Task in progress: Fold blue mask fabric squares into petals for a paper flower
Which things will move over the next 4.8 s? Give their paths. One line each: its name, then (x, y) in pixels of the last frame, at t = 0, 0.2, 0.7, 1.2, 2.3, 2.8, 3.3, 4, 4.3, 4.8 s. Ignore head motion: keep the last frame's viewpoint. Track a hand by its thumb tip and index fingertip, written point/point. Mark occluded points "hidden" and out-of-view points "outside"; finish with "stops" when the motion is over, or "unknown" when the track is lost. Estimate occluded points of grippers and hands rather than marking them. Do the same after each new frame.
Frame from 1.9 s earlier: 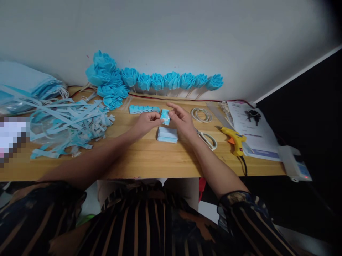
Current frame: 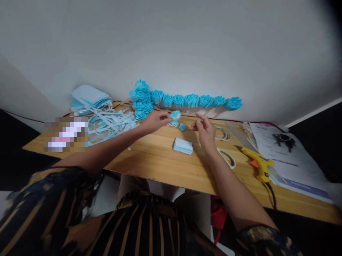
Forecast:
folded blue and white fabric petal: (175, 116) (160, 111) (172, 124) (192, 123) (182, 129) (182, 131) (183, 126) (194, 122) (197, 132) (197, 134)
left hand: (171, 121)/(167, 123) (159, 117)/(153, 120) (168, 128)/(164, 131) (180, 126)/(176, 130) (178, 124)/(177, 130) (179, 131)/(177, 135) (178, 126)/(175, 132) (177, 129)/(179, 128) stops
right hand: (196, 119)/(195, 114) (197, 118)/(195, 114) (189, 123)/(185, 117) (195, 123)/(196, 113) (187, 128)/(184, 131) (183, 129)/(183, 133) (184, 128)/(184, 131) (196, 125)/(197, 129) (201, 134)/(204, 139) (201, 137)/(205, 141)

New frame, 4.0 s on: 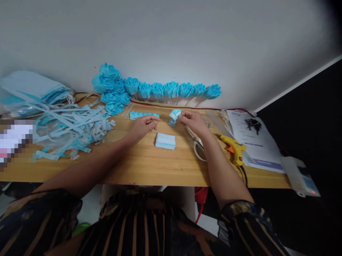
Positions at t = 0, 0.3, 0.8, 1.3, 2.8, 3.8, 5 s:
folded blue and white fabric petal: (175, 114) (179, 124) (180, 126) (175, 127) (170, 120) stops
folded blue fabric petal: (172, 122) (172, 122) (172, 122) (172, 125) (164, 119) stops
left hand: (158, 124)/(160, 123) (157, 124)/(158, 123) (157, 125)/(160, 124) (156, 125)/(159, 125) (156, 122)/(160, 124) (158, 145)/(166, 148) (158, 131)/(165, 126)
right hand: (178, 118)/(179, 121) (184, 126)/(187, 131) (184, 129)/(188, 133) (176, 126)/(174, 114) (174, 130)/(173, 133) (169, 137)/(169, 135) (168, 134)/(166, 131)

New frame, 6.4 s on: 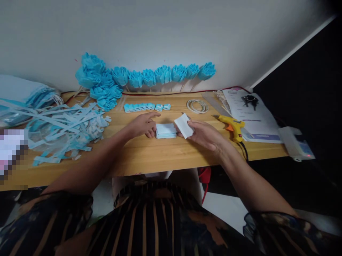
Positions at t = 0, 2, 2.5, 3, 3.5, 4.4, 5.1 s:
pale blue mask fabric square: (184, 126) (173, 99) (172, 97) (170, 102) (164, 113) (158, 99) (158, 104)
left hand: (155, 126)/(161, 115) (145, 113)/(143, 119) unknown
right hand: (185, 122)/(183, 122) (179, 92)/(181, 103) (177, 92)/(181, 104) (174, 96)/(177, 106) (163, 108)/(167, 114) (168, 105)/(164, 98) (165, 107)/(165, 108)

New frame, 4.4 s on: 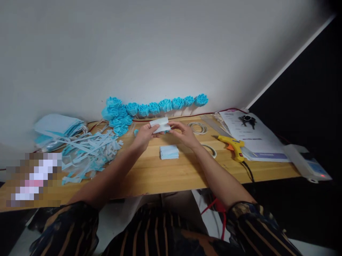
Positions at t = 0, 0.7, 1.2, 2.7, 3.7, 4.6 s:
left hand: (163, 124)/(162, 124) (162, 129)/(163, 131) (163, 128)/(163, 132) (164, 131)/(162, 137) (162, 130)/(160, 139) (161, 129)/(160, 134)
right hand: (169, 131)/(166, 125) (167, 132)/(167, 132) (167, 131)/(169, 130) (164, 132)/(163, 128) (163, 136)/(161, 130) (165, 137)/(159, 138)

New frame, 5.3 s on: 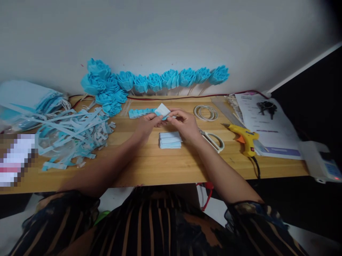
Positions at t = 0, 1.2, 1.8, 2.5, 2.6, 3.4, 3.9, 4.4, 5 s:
pale blue mask fabric square: (163, 112) (166, 111) (168, 114) (167, 121) (167, 118) (167, 115) (161, 110) stops
right hand: (167, 119)/(166, 118) (167, 119)/(166, 114) (165, 121)/(165, 115) (169, 114)/(169, 115) (169, 114)/(169, 116) (170, 121)/(174, 124) (170, 115)/(170, 110) (170, 117)/(169, 117) (169, 118)/(168, 119)

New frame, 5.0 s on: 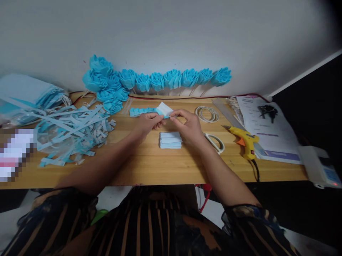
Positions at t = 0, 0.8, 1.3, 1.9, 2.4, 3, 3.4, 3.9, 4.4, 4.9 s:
pale blue mask fabric square: (164, 110) (167, 110) (168, 111) (169, 121) (170, 122) (166, 123) (166, 124) (168, 123) (173, 120) (172, 122)
left hand: (165, 115)/(164, 124) (167, 115)/(165, 124) (166, 116)/(164, 120) (169, 120)/(165, 125) (169, 118)/(166, 123) (167, 118)/(166, 122) (170, 118)/(167, 122) (168, 119)/(167, 123) (170, 122)/(167, 124) (171, 120)/(168, 124)
right hand: (170, 118)/(169, 118) (172, 115)/(172, 106) (167, 120)/(165, 110) (169, 116)/(169, 111) (171, 115)/(171, 115) (172, 122)/(168, 122) (172, 122)/(167, 122) (173, 117)/(172, 123) (171, 119)/(178, 125) (173, 120)/(181, 125)

